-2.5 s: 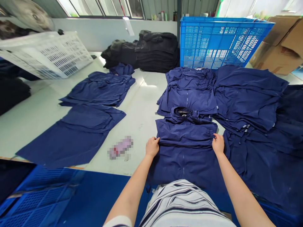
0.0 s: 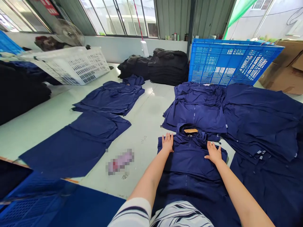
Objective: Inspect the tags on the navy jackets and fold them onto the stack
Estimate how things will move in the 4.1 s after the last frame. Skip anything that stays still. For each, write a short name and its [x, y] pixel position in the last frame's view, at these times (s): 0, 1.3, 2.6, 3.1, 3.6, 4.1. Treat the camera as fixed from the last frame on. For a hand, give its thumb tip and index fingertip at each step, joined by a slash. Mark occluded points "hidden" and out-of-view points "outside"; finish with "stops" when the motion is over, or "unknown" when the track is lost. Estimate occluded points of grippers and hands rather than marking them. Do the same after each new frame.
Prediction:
navy hooded jacket: [190, 169] [191, 164] [199, 102] [202, 103] stops
left hand: [172, 151]/[173, 134] [172, 140]/[172, 138] [185, 99]/[186, 91] [177, 126]/[181, 118] [175, 162]/[173, 152] [175, 164]/[174, 155]
right hand: [205, 155]/[205, 143] [215, 144]/[213, 142] [209, 99]/[209, 93] [206, 125]/[206, 119] [197, 156]/[198, 148] [197, 154]/[197, 149]

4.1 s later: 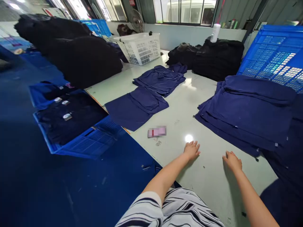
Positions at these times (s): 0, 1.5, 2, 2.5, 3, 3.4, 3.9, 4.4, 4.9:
navy hooded jacket: [136, 107] [165, 131] [174, 141] [205, 162] [203, 163] [206, 169] [205, 171] [204, 168] [201, 175]
left hand: [200, 153]/[200, 145] [172, 121]/[176, 123] [178, 136]/[180, 128] [197, 158]/[199, 146] [203, 162]/[204, 150] [205, 154]/[208, 146] [200, 156]/[206, 149] [206, 149]/[204, 148] [217, 156]/[211, 153]
right hand: [224, 155]/[224, 151] [187, 117]/[182, 118] [194, 139]/[195, 139] [237, 164]/[246, 159] [229, 175]/[230, 165] [239, 177]/[240, 170] [239, 170]/[238, 173] [232, 155]/[231, 152] [230, 175]/[230, 176]

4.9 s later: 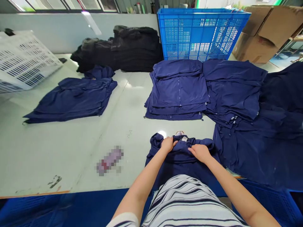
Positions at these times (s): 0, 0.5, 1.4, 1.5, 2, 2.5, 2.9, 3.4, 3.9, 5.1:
navy hooded jacket: [182, 159] [181, 158] [183, 147] [182, 148] [180, 148] [184, 145] [182, 144] [178, 151] [177, 157] [179, 162]
left hand: [177, 140]/[173, 140] [172, 137]/[172, 138] [179, 147]/[177, 137] [181, 148]/[178, 135] [142, 130]/[137, 122] [168, 134]/[167, 126] [175, 137]/[172, 126] [169, 156]/[168, 144] [176, 144]/[175, 137] [178, 163]/[180, 160]
right hand: [190, 148]/[191, 148] [191, 136]/[190, 135] [193, 141]/[189, 140] [189, 139]/[185, 138] [182, 147]/[180, 137] unknown

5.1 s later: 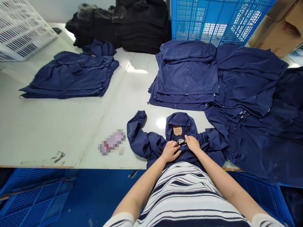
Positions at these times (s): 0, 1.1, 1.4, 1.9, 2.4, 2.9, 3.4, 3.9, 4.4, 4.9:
navy hooded jacket: [181, 150] [182, 147] [182, 147] [181, 148] [183, 145] [182, 139] [181, 137] [181, 139] [179, 139] [181, 136]
left hand: [181, 151]/[181, 148] [181, 135]/[180, 138] [181, 136]/[179, 138] [180, 140]/[180, 139] [170, 128]/[172, 124] [167, 118]/[167, 115] [172, 138]/[167, 128] [172, 134]/[168, 124] [178, 136]/[176, 128] [207, 134]/[205, 121]
right hand: [185, 137]/[185, 142] [184, 135]/[184, 137] [184, 135]/[184, 138] [184, 134]/[184, 136] [195, 123]/[194, 122] [194, 115]/[192, 112] [192, 137]/[191, 130] [197, 127]/[195, 122] [208, 121]/[209, 116] [251, 105]/[249, 101]

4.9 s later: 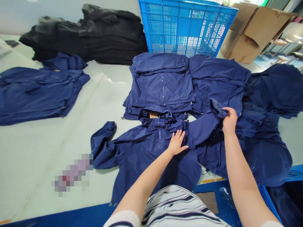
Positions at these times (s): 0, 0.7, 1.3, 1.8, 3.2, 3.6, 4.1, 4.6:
navy hooded jacket: [159, 154] [162, 157] [164, 157] [162, 156] [161, 157] [158, 158] [161, 156] [163, 156]
left hand: [187, 146]/[185, 133] [134, 142]/[145, 141] [139, 148]/[135, 141] [107, 148]/[102, 141] [146, 163]/[153, 157] [122, 149]/[127, 141] [130, 140]/[133, 136] [144, 142]/[145, 131]
right hand: [223, 114]/[221, 109] [169, 149]/[162, 143] [176, 149]/[175, 142] [159, 163]/[156, 153] [185, 147]/[184, 143] [179, 137]/[180, 134] [184, 144]/[182, 140] [179, 137]/[177, 130]

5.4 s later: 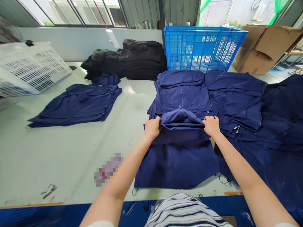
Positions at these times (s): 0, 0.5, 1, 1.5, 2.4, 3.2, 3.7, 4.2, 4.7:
navy hooded jacket: [179, 148] [178, 138] [179, 102] [184, 103] stops
pile of navy jackets: [79, 104] [79, 104] [79, 104] [79, 104] [79, 104] [79, 104] [77, 108] [89, 127] [90, 132]
left hand: [160, 129]/[161, 123] [156, 106]/[158, 109] [169, 108]/[169, 98] [168, 145]/[168, 136] [121, 150]/[123, 142] [101, 128]/[100, 121] [103, 124]/[106, 125] [124, 145]/[127, 143] [102, 147]/[98, 138]
right hand: [206, 125]/[202, 125] [206, 105]/[202, 106] [192, 107]/[189, 98] [191, 132]/[187, 123] [137, 146]/[134, 139] [119, 130]/[119, 125] [122, 124]/[123, 121] [121, 133]/[124, 127] [121, 132]/[122, 135]

